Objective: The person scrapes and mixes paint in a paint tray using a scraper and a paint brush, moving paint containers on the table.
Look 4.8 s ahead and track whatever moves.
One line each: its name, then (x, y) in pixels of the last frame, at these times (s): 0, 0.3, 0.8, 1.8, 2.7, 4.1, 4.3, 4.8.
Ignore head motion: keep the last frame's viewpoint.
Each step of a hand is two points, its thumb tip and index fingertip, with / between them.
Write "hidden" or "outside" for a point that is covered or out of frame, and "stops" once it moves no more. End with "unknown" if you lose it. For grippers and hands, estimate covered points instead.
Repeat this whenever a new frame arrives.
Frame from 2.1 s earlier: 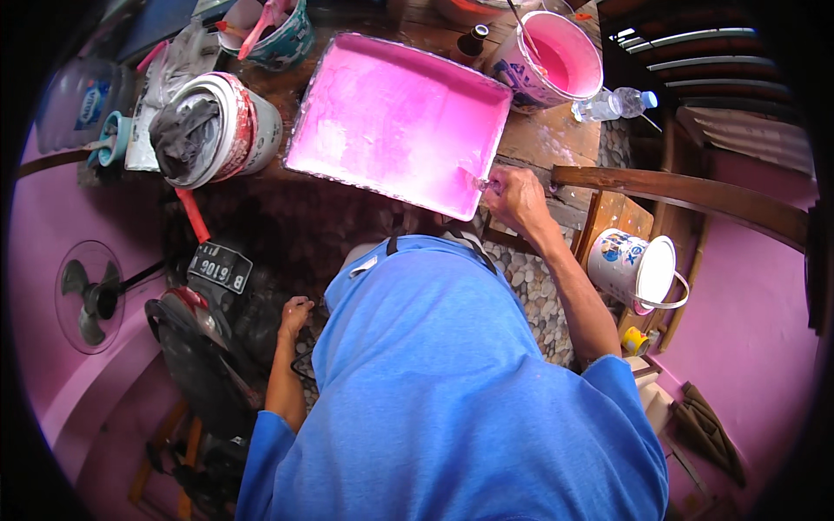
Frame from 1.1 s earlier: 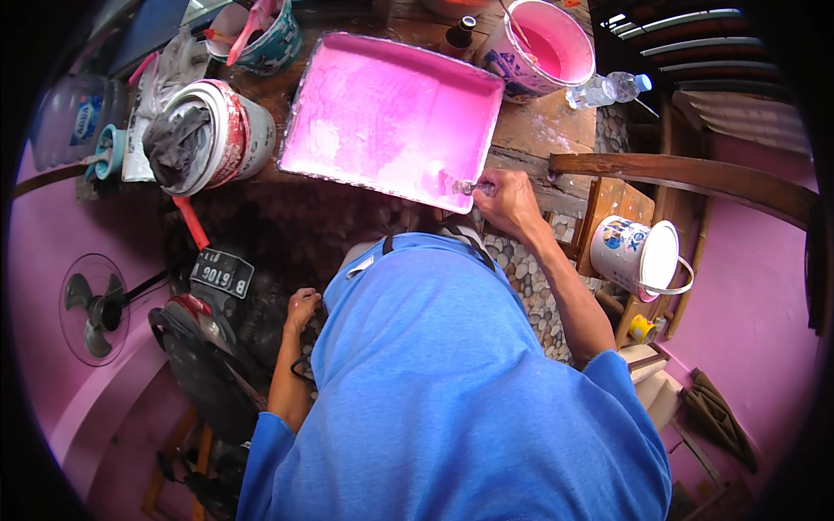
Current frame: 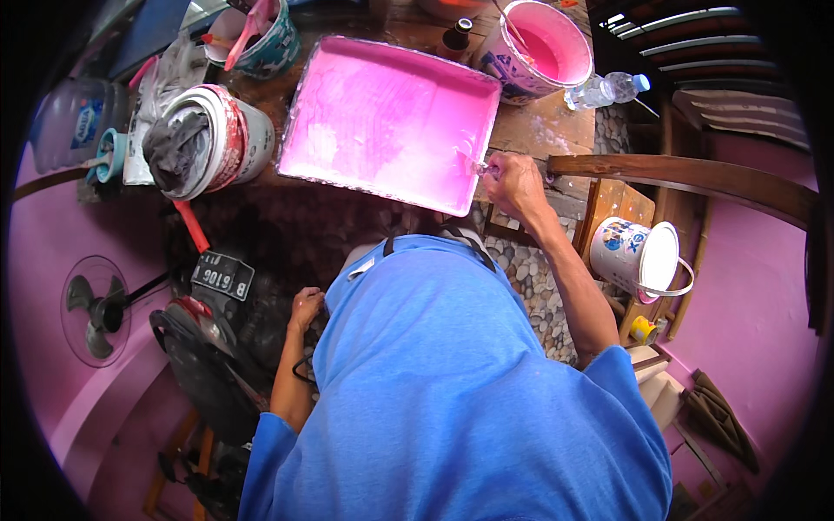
paint scraper with dark handle: (477, 167) (474, 157) (478, 133) (472, 125) (481, 103) (493, 97) (485, 110) (481, 143)
left hand: (323, 294)/(318, 288) (324, 294)/(320, 289) (329, 295)/(323, 290) (331, 299)/(326, 295) (332, 300)/(327, 295) (338, 185)/(345, 178) stops
right hand: (488, 174)/(491, 167) (488, 161)/(490, 154) (491, 140)/(493, 135) (492, 124)/(496, 117) (497, 103)/(494, 98) (507, 102)/(505, 93) (504, 116)/(503, 109) (503, 150)/(504, 144)

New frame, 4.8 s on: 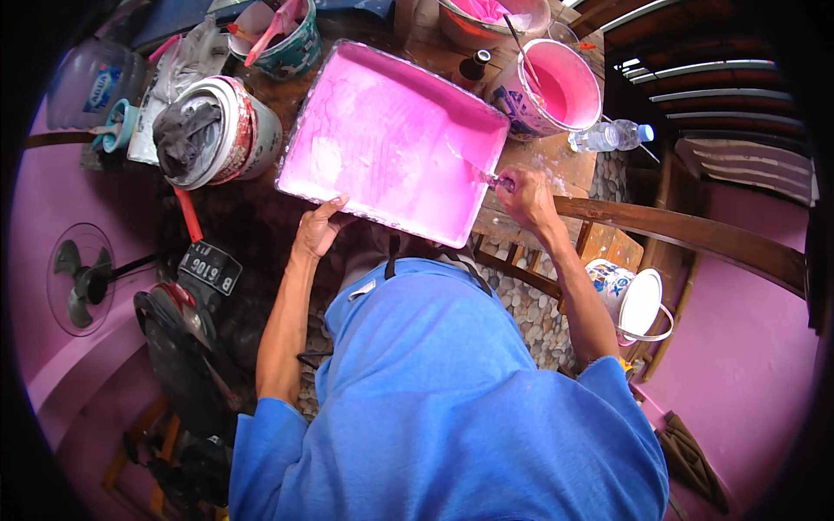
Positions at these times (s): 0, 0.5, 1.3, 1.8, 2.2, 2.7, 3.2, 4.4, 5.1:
paint scraper with dark handle: (482, 176) (462, 224) (464, 228) (473, 225) (475, 214) (477, 206) (481, 179) (487, 145) (459, 228)
right hand: (503, 186)/(505, 179) (477, 234)/(479, 226) (476, 238)/(482, 228) (484, 239)/(486, 231) (485, 229)/(490, 221) (486, 222)/(490, 214) (492, 196)/(494, 187) (497, 156)/(495, 149) (470, 244)/(470, 236)

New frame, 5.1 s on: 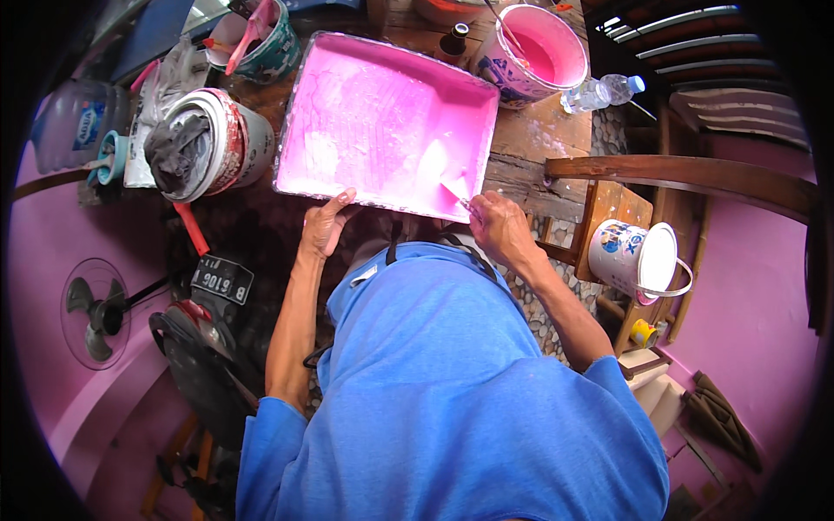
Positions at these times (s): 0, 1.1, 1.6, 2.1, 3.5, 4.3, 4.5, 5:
paint scraper with dark handle: (463, 202) (471, 171) (471, 193) (470, 195) (482, 158) (479, 135) (488, 136) (500, 145)
right hand: (477, 216)/(476, 209) (489, 184)/(491, 178) (489, 201)/(490, 194) (489, 204)/(489, 199) (495, 163)/(499, 158) (497, 140)/(500, 135) (500, 142)/(504, 136) (513, 153)/(516, 150)

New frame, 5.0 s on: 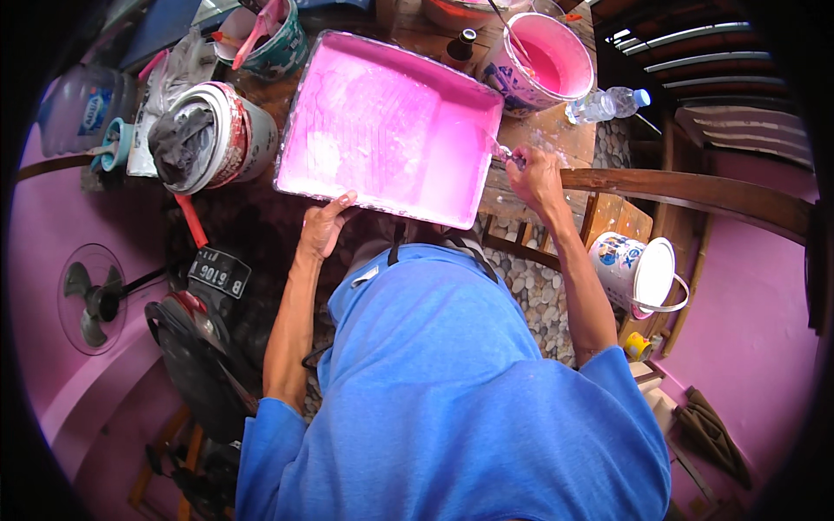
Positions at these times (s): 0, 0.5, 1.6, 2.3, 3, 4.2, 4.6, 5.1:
paint scraper with dark handle: (502, 152) (481, 225) (467, 200) (466, 194) (437, 219) (451, 171) (438, 217) (488, 127)
right hand: (514, 161)/(517, 158) (491, 235)/(495, 229) (483, 209)/(487, 204) (482, 203)/(487, 198) (443, 248)/(449, 231) (455, 193)/(459, 182) (445, 245)/(451, 231) (498, 142)/(505, 137)

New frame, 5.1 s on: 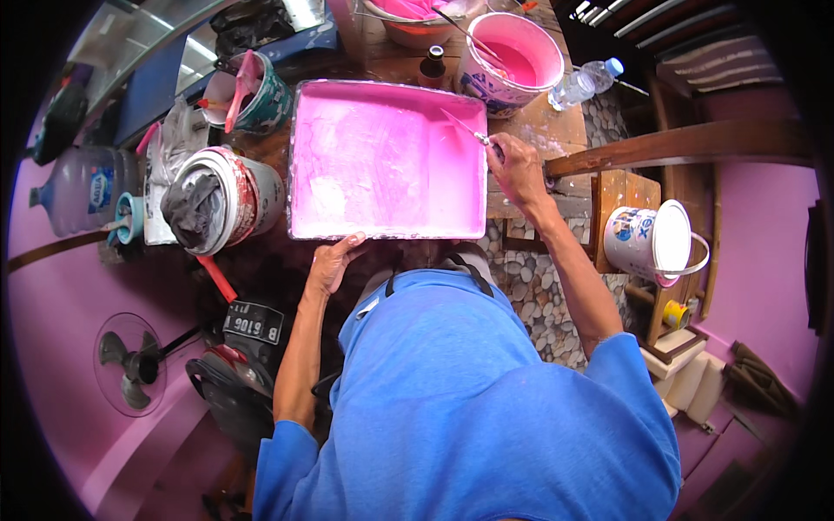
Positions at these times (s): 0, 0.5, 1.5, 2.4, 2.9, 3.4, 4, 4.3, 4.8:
paint scraper with dark handle: (477, 135) (465, 128) (474, 120) (473, 165) (467, 218) (477, 203) (481, 187) (477, 194) (476, 206)
right hand: (490, 148)/(495, 142) (479, 134)/(484, 131) (478, 122)/(483, 117) (488, 168)/(492, 162) (483, 223)/(486, 219) (491, 207)/(495, 202) (493, 190)/(496, 188) (491, 195)/(494, 192) (490, 203)/(494, 200)

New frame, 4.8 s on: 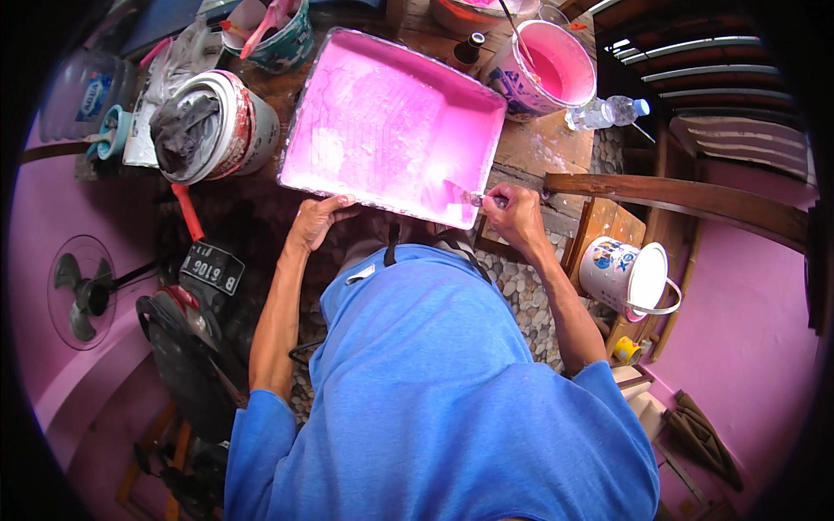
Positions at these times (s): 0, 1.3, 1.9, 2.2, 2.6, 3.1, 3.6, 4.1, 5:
paint scraper with dark handle: (473, 198) (485, 170) (486, 153) (484, 152) (494, 138) (487, 141) (494, 126) (495, 108) (499, 112)
right hand: (488, 198)/(492, 197) (498, 175)/(501, 174) (502, 156)/(506, 158) (501, 153)/(504, 155) (504, 140)/(508, 143) (502, 136)/(508, 138) (505, 127)/(511, 128) (504, 114)/(509, 112) (503, 118)/(506, 112)

